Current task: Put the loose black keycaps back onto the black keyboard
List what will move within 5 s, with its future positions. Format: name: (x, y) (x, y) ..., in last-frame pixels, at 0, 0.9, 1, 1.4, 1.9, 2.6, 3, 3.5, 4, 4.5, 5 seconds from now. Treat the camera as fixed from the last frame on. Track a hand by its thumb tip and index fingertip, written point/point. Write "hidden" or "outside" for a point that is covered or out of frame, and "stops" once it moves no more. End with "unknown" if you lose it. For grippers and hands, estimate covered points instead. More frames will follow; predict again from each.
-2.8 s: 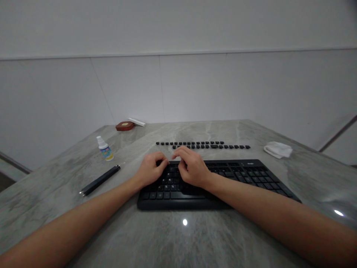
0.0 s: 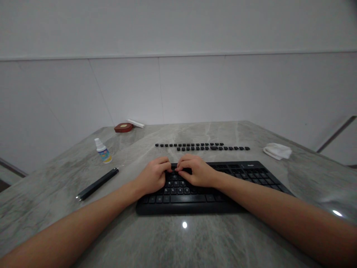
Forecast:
left hand: (162, 172)/(171, 175) (161, 173)/(172, 175) (161, 173)/(172, 175) (161, 173)/(172, 175) (163, 172)/(174, 174) (164, 173)/(178, 175) (165, 173)/(179, 176) (166, 173)/(179, 176) (167, 175)/(177, 179) (168, 176)/(176, 180) (183, 219)/(191, 175)
right hand: (180, 173)/(178, 175) (181, 173)/(181, 176) (181, 173)/(180, 175) (180, 172)/(179, 175) (182, 172)/(179, 175) (183, 174)/(179, 178) (183, 175)/(178, 178) (184, 177)/(181, 180) (180, 173)/(186, 180) (178, 176)/(182, 180) (232, 215)/(205, 173)

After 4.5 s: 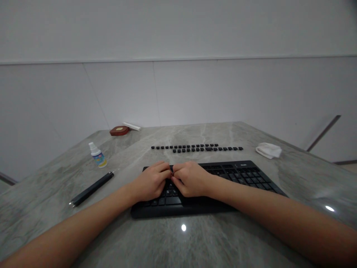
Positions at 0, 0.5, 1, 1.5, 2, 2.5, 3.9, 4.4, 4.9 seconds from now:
black keycap: (175, 151) (175, 151) (175, 151) (175, 151) (175, 151) (175, 151) (177, 160) (175, 169) (177, 170)
left hand: (164, 179)/(171, 183) (178, 221)/(186, 177) (178, 215)/(185, 177) (172, 212)/(182, 177) (170, 165)/(172, 154) (171, 146)/(173, 145) (176, 161)/(181, 154) (174, 172)/(180, 166) (175, 168)/(184, 159)
right hand: (173, 178)/(178, 182) (225, 215)/(200, 175) (216, 217)/(201, 186) (207, 216)/(195, 183) (229, 168)/(226, 163) (185, 146)/(184, 146) (179, 162)/(176, 160) (178, 173)/(181, 174) (180, 173)/(182, 176)

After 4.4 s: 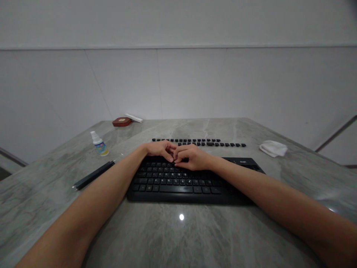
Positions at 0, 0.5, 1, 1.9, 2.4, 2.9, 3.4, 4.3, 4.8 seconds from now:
left hand: (172, 164)/(179, 158) (174, 160)/(183, 151) (173, 163)/(183, 156) (173, 164)/(182, 158) (173, 166)/(181, 160) stops

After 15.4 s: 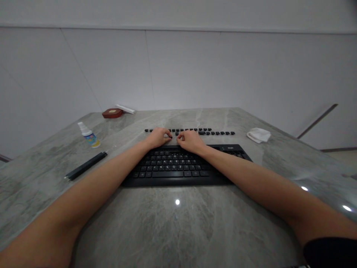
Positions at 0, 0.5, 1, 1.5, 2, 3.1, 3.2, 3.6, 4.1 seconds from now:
black keycap: (170, 138) (174, 146) (172, 151) stops
left hand: (170, 139)/(172, 138) (171, 150)/(172, 148) (171, 153)/(172, 152) (167, 148)/(172, 149) (165, 148)/(172, 151) (171, 153)/(173, 151) (171, 153)/(173, 151) (170, 153)/(171, 154) (161, 150)/(171, 154)
right hand: (179, 139)/(177, 140) (178, 148)/(174, 143) (175, 152)/(176, 154) (175, 153)/(173, 154) stops

